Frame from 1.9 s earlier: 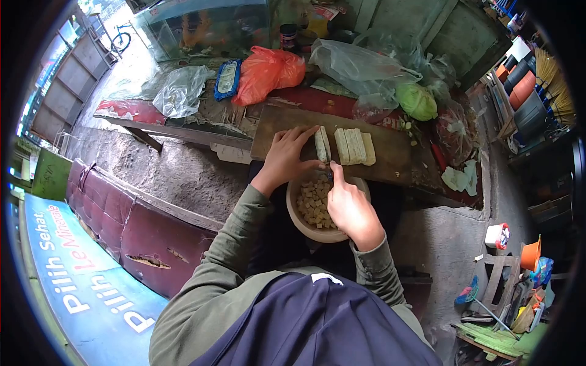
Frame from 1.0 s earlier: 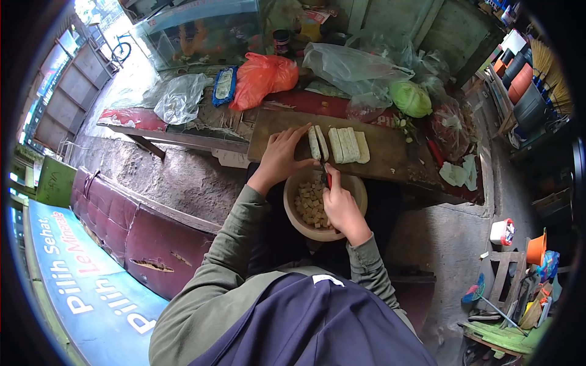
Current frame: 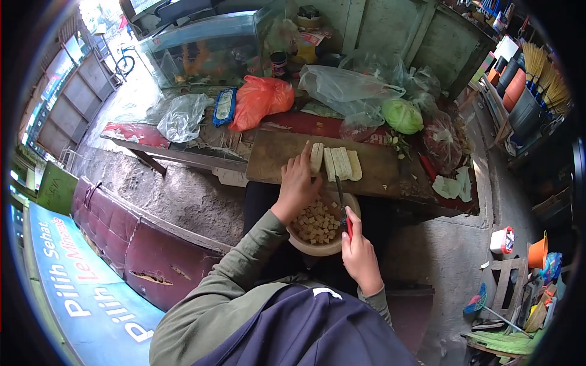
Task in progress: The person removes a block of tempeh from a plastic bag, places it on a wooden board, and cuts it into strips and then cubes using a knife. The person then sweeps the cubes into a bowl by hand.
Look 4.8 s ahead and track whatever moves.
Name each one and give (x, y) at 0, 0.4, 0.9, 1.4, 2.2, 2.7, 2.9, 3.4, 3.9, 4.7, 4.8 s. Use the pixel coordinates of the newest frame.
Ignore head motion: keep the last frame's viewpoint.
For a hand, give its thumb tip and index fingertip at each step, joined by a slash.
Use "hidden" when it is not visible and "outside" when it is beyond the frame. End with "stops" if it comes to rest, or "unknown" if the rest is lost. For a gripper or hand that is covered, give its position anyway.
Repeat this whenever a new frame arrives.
red-handled utility knife: (344, 210) (330, 206) (335, 190) (334, 193) (329, 193) (329, 198) (332, 192) (321, 192) (319, 189) (318, 191) (315, 191)
pale tempeh slice: (317, 157) (300, 158) (308, 169) stops
left hand: (318, 176)/(306, 141) (294, 168)/(297, 140) (308, 176)/(307, 151) (299, 180)/(297, 163) (315, 175)/(315, 163) (314, 175)/(315, 163) (313, 172)/(312, 162) (313, 169)/(308, 165) (309, 167)/(304, 165) (305, 166)/(299, 163) (303, 167)/(297, 163)
right hand: (344, 234)/(351, 206) (332, 227)/(336, 200) (335, 203)/(339, 178) (333, 207)/(337, 179) (330, 211)/(333, 183) (328, 211)/(332, 184) (332, 209)/(336, 180) (322, 218)/(325, 187) (322, 218)/(324, 186) stops

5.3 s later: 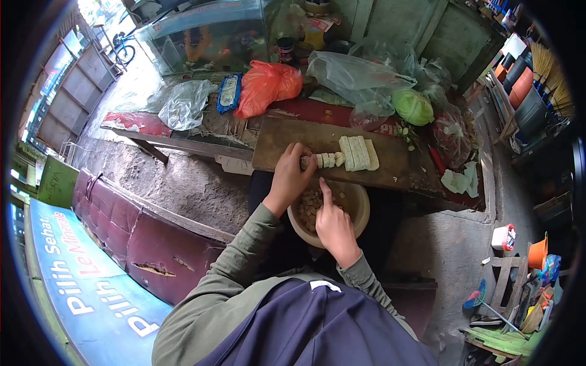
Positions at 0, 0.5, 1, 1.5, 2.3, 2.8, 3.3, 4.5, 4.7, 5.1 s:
red-handled utility knife: (321, 183) (320, 183) (318, 183) (320, 181) (313, 185) (330, 210) (345, 218) (352, 225) stops
pale tempeh slice: (321, 160) (323, 161) (323, 160) (322, 160) (322, 161) (324, 160) (324, 160) (324, 160) (327, 160) (334, 160)
left hand: (314, 157)/(306, 154) (308, 158)/(302, 155) (309, 158)/(303, 154) (300, 157)/(296, 153) (304, 160)/(298, 155) (304, 153)/(303, 150) (300, 150)/(303, 143) (301, 135)/(307, 127) (319, 144)/(324, 139) (342, 165)/(341, 151)
right hand: (323, 209)/(325, 178) (321, 212)/(325, 178) (318, 209)/(322, 176) (322, 207)/(325, 175) (312, 213)/(317, 179) (338, 234)/(336, 204) (351, 241)/(349, 215) (353, 240)/(354, 215) stops

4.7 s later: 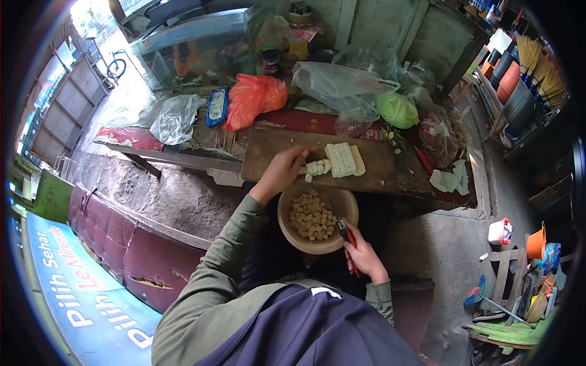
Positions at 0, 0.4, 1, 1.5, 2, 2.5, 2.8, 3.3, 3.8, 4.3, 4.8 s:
red-handled utility knife: (343, 229) (344, 228) (350, 227) (355, 226) (354, 227) (354, 225) (354, 225) (351, 231) (331, 193) (330, 187) (323, 179)
pale tempeh slice: (313, 168) (321, 168) (324, 206) hidden hidden hidden hidden hidden hidden hidden hidden
pale tempeh slice: (335, 160) (335, 160) (335, 160) (335, 160) (338, 160) (304, 167) (308, 171) (313, 166) stops
left hand: (304, 153)/(310, 148) (328, 172)/(327, 159) (329, 209)/(327, 197) (329, 198)/(326, 167) (341, 180)/(333, 134) (301, 188)/(311, 136) (305, 190)/(320, 141) (313, 188)/(315, 139) (315, 186)/(308, 141) (314, 184)/(309, 147) (314, 179)/(313, 147)
right hand: (345, 245)/(344, 220) (346, 244)/(345, 219) (351, 240)/(349, 217) (355, 239)/(353, 215) (354, 238)/(352, 215) (354, 239)/(351, 215) (353, 238)/(352, 215) (354, 244)/(352, 217) (328, 206)/(332, 177) (330, 206)/(332, 176) (322, 202)/(327, 170)

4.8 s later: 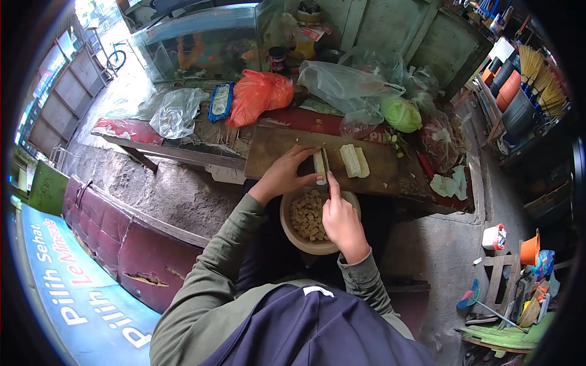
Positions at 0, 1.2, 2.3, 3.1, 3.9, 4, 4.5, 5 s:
red-handled utility knife: (329, 180) (327, 177) (327, 181) (328, 186) (325, 192) (326, 193) (330, 205) (349, 202)
right hand: (327, 203)/(333, 171) (330, 193)/(329, 176) (331, 198)/(331, 175) (329, 210)/(332, 182) (322, 212)/(328, 183) (325, 211)/(330, 183) (330, 224)/(333, 200) (346, 218)/(355, 190)

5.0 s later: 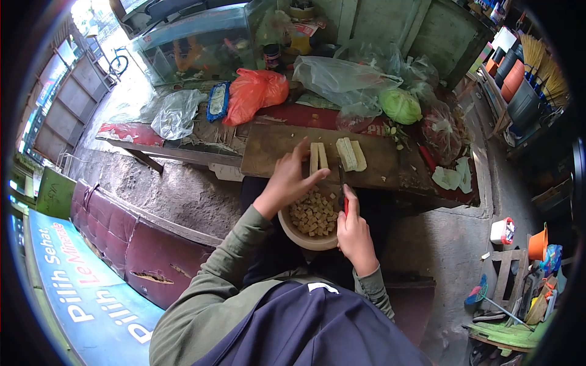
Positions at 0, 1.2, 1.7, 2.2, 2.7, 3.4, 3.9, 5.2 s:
red-handled utility knife: (344, 196) (334, 189) (329, 188) (330, 191) (323, 185) (328, 191) (317, 186) (312, 185)
pale tempeh slice: (319, 158) (312, 165) (311, 165) (312, 164) (310, 163) (308, 165) stops
left hand: (324, 175)/(307, 138) (313, 174)/(309, 156) (313, 174)/(308, 158) (312, 174)/(308, 157) (312, 170)/(309, 155) (312, 172)/(307, 156) (307, 172)/(305, 156) (303, 173)/(300, 157)
right hand: (342, 212)/(350, 184) (337, 208)/(338, 178) (334, 209)/(334, 178) (332, 207)/(334, 180) (325, 212)/(328, 179) (326, 209)/(329, 181) (320, 213)/(323, 180) (315, 212)/(318, 181)

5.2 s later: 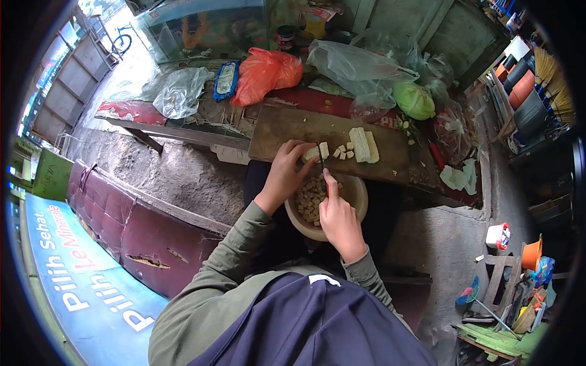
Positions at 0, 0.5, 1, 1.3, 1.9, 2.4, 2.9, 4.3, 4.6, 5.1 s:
red-handled utility knife: (324, 174) (328, 181) (320, 176) (320, 176) (322, 177) (314, 176) (315, 178) (377, 206) stops
pale tempeh slice: (318, 152) (323, 152) (324, 153) (325, 153) (326, 153) (325, 153) (325, 153) (345, 160) (354, 164) (344, 170)
left hand: (315, 160)/(313, 144) (315, 160)/(313, 144) (309, 161)/(309, 145) (309, 161)/(309, 145) (308, 160)/(306, 141) (305, 160)/(302, 147) (305, 160)/(303, 147) (343, 174)/(345, 158) (352, 177)/(350, 154) (348, 175)/(352, 154)
right hand: (325, 202)/(330, 170) (330, 197)/(332, 168) (322, 203)/(326, 169) (322, 203)/(326, 170) (323, 201)/(327, 168) (315, 206)/(319, 171) (313, 205)/(319, 171) (370, 220)/(383, 199) stops

